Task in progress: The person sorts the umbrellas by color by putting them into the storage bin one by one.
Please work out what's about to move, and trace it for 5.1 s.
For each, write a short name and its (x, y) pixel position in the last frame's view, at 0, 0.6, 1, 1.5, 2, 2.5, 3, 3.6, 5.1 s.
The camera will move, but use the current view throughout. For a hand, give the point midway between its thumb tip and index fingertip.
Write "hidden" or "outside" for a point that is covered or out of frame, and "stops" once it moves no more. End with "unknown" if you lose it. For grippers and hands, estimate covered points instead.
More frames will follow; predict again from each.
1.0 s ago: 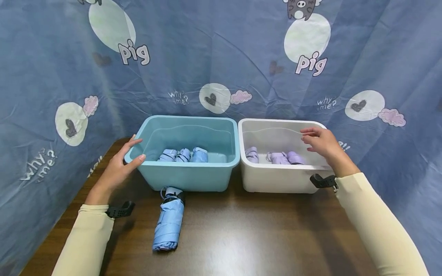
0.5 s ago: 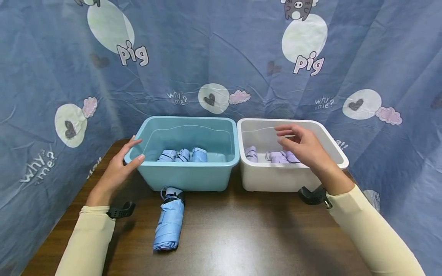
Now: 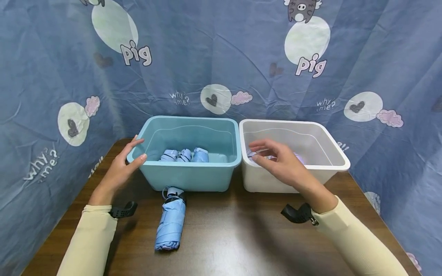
light blue folded umbrella: (171, 221) (171, 221) (171, 221) (171, 221) (169, 221) (164, 221) (167, 222) (181, 225) (191, 194)
right hand: (243, 152) (211, 177) (190, 191) (173, 203) (164, 207) (155, 208) (155, 210) (169, 212) (177, 180)

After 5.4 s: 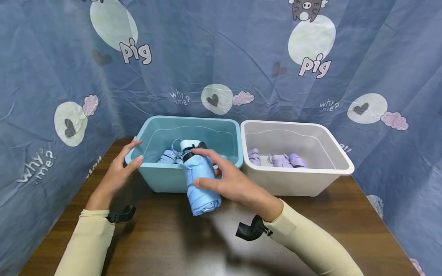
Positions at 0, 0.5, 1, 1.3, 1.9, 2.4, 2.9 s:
light blue folded umbrella: (201, 179) (210, 147) (208, 136) (210, 139) (214, 147) (215, 149) hidden
right hand: (187, 165) (201, 134) (202, 124) (202, 129) (205, 140) (206, 148) (207, 145)

